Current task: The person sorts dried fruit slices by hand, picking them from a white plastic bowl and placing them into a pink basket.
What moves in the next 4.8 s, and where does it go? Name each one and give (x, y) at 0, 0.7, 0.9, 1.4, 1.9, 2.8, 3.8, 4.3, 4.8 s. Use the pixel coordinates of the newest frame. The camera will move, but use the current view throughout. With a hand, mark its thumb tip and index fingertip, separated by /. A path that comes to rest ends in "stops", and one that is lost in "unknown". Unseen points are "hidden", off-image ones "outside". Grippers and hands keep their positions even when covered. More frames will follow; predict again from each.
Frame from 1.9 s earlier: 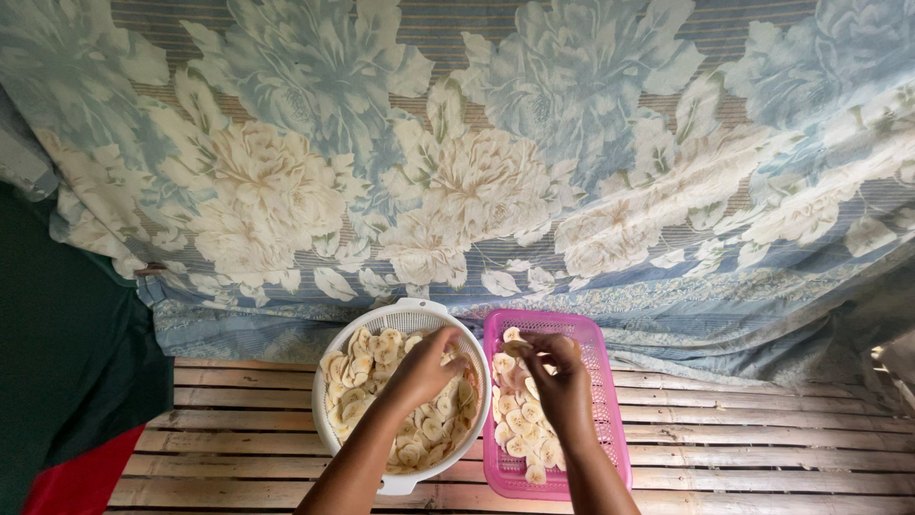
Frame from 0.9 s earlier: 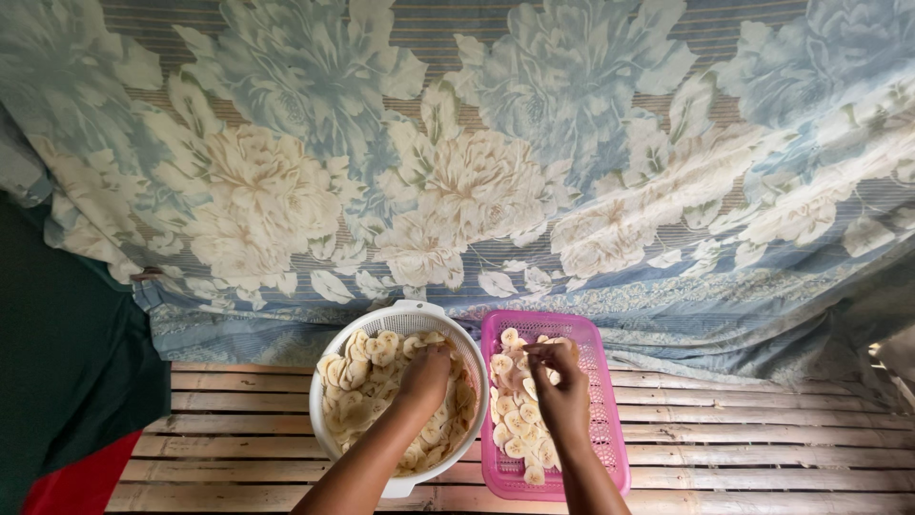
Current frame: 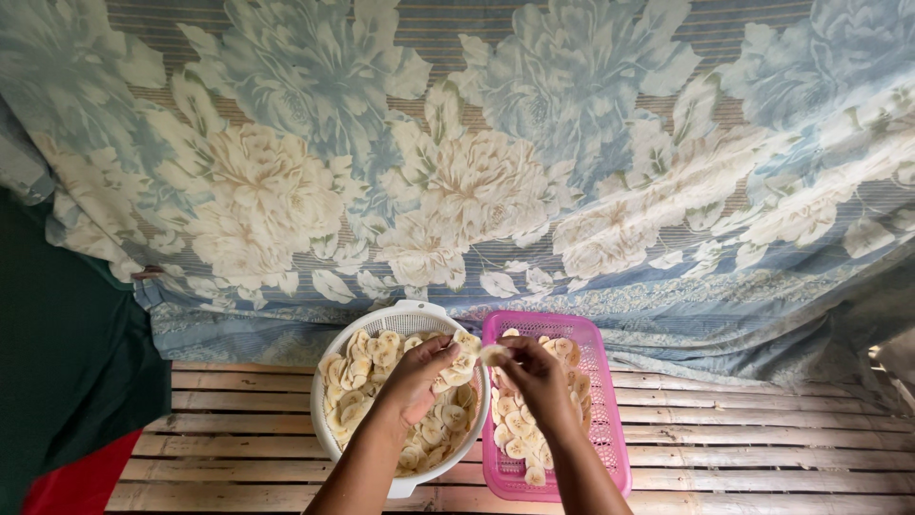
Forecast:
clump of banana slices: (457, 362) (480, 361) (479, 356) (490, 364) (493, 365) (501, 382) (497, 387) (498, 378) (509, 379)
left hand: (455, 350)/(463, 342) (469, 371)/(481, 336) (462, 376)/(477, 330) (481, 374)/(488, 337) (484, 377)/(488, 343) (500, 383)/(508, 367) (495, 391)/(506, 363) (497, 381)/(510, 348) (506, 385)/(517, 345)
right hand: (501, 361)/(498, 350) (520, 356)/(513, 349) (545, 348)/(543, 332) (504, 368)/(497, 358) (525, 356)/(521, 349) (524, 364)/(520, 354) (558, 354)/(560, 332) (557, 332)/(562, 308) (526, 358)/(522, 333)

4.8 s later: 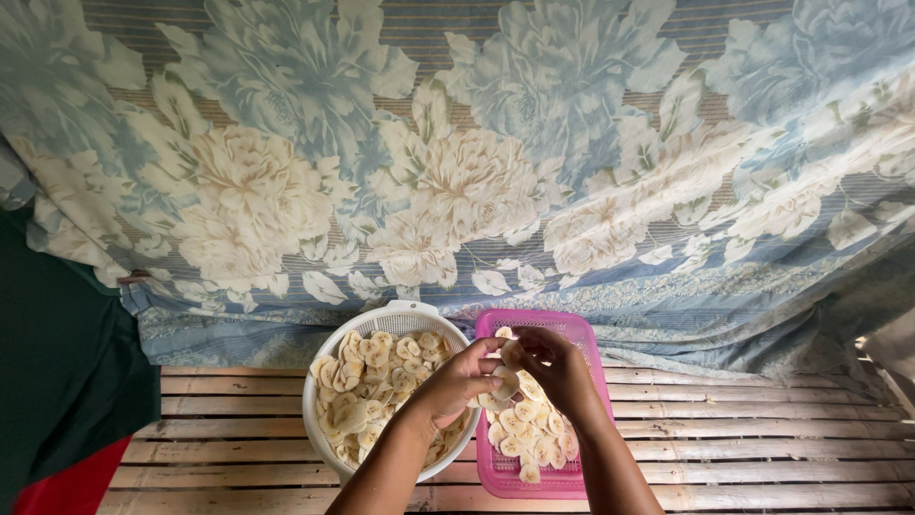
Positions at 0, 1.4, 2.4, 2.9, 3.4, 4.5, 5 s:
left hand: (499, 384)/(509, 344) (475, 394)/(479, 337) (467, 367)/(484, 322) (457, 363)/(464, 355) (477, 388)/(482, 382) (482, 364)/(492, 368) (490, 372)/(496, 367)
right hand: (518, 356)/(514, 332) (505, 413)/(498, 387) (550, 345)/(541, 343) (533, 367)/(530, 362) (479, 378)/(475, 367) (540, 345)/(530, 341) (530, 353)/(524, 347)

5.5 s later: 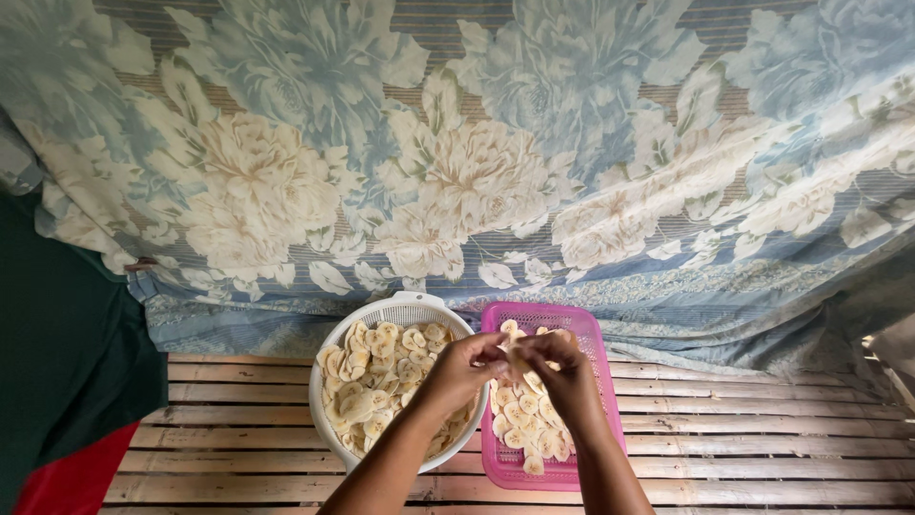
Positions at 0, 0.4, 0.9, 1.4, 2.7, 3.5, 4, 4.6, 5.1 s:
clump of banana slices: hidden hidden hidden (450, 352) (482, 343) (485, 353) (492, 368) stops
left hand: (503, 365)/(507, 344) (457, 392)/(476, 377) (462, 397)/(466, 385) (440, 356)/(450, 350) (463, 358)/(475, 347) (469, 357)/(479, 349) (475, 360)/(488, 361) (471, 356)/(485, 354) (483, 376)/(489, 355)
right hand: (523, 354)/(519, 349) (582, 347)/(577, 344) (539, 357)/(534, 356) (456, 368)/(450, 342) (477, 372)/(476, 351) (536, 344)/(529, 332) (498, 364)/(499, 348) (496, 368)/(494, 336) (507, 365)/(507, 357)

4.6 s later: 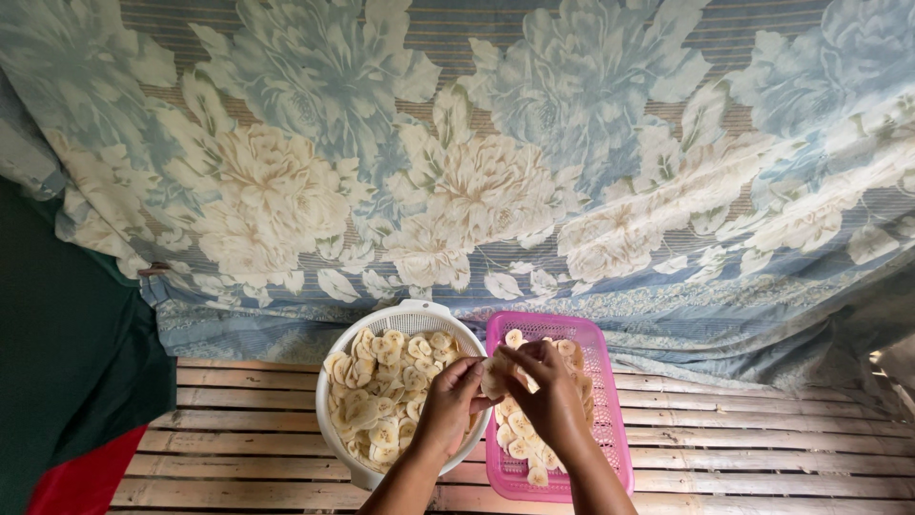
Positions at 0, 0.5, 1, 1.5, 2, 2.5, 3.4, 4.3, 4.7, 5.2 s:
clump of banana slices: (496, 375) (498, 377) (502, 382) (498, 375) (502, 377) (505, 380) (493, 373) (486, 357) (501, 362) (500, 368)
left hand: (477, 368)/(491, 366) (489, 388)/(495, 367) (494, 387)/(502, 371) (488, 380)/(494, 367) (491, 379)/(497, 366) (494, 377)/(498, 368) (479, 368)/(488, 363) (472, 362)/(475, 348) (493, 370)/(496, 352) (483, 365)/(490, 351)
right hand: (502, 381)/(501, 348) (513, 378)/(513, 370) (514, 368)/(513, 365) (554, 344)/(560, 327) (556, 332)/(553, 331) (521, 363)/(522, 358) (551, 357)/(547, 353) (542, 357)/(544, 341) (520, 360)/(515, 352) (520, 368)/(521, 346)

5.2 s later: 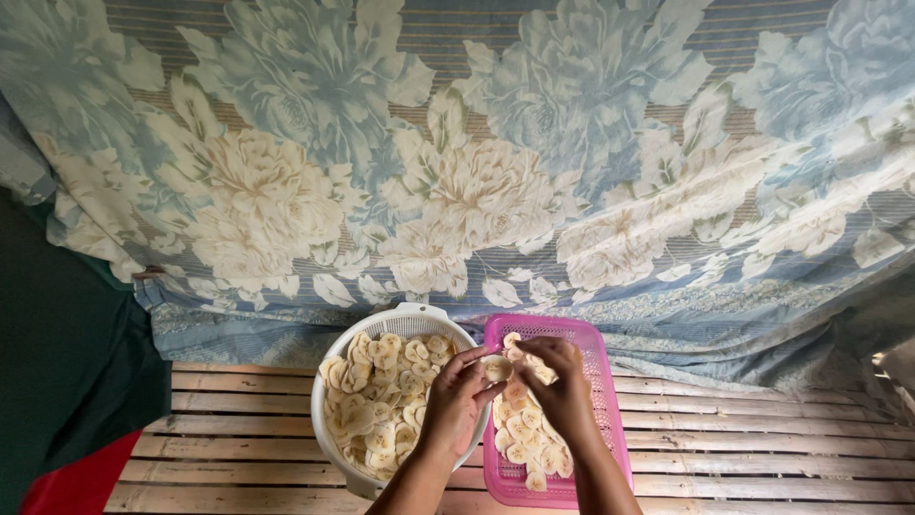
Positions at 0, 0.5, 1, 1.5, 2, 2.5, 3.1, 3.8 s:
clump of banana slices: hidden hidden hidden hidden (387, 334) (461, 372) (475, 370) (484, 379)
left hand: (479, 366)/(486, 351) (502, 383)/(496, 349) (502, 376)/(494, 350) (396, 357)/(396, 341) (385, 331)/(391, 319) (450, 391)/(467, 344) (465, 387)/(475, 340) (471, 390)/(489, 342)
right hand: (515, 368)/(517, 347) (525, 357)/(525, 350) (514, 376)/(513, 361) (561, 350)/(558, 345) (525, 365)/(521, 359) (464, 406)/(461, 363) (539, 353)/(537, 327) (534, 362)/(525, 352)

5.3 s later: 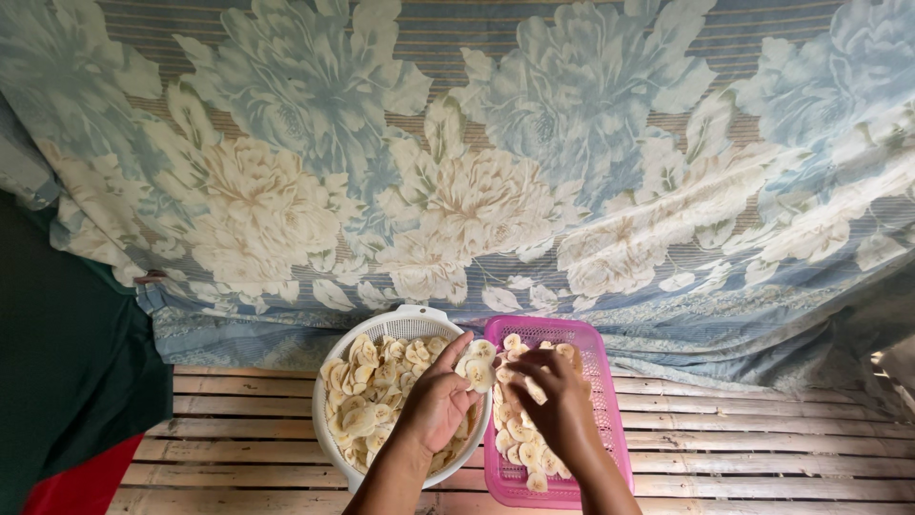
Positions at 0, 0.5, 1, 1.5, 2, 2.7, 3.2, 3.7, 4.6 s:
clump of banana slices: (476, 366) (487, 372) (504, 376) (504, 363) (512, 361) (478, 360) hidden hidden hidden
banana slice: hidden hidden hidden hidden hidden (524, 361) (564, 349) hidden hidden
left hand: (463, 383)/(473, 334) (469, 393)/(487, 344) (485, 376)/(499, 361) (469, 361)/(483, 360) (501, 385)/(499, 361) (465, 362)/(474, 361) (525, 379)/(525, 364) (366, 348)/(355, 331) (444, 349)/(452, 343)
right hand: (512, 384)/(510, 365) (535, 355)/(526, 356) (523, 357)/(518, 352) (536, 349)/(533, 342) (536, 351)/(533, 344) (544, 354)/(539, 347) (576, 337)/(567, 332) (547, 347)/(541, 351) (468, 377)/(460, 350)

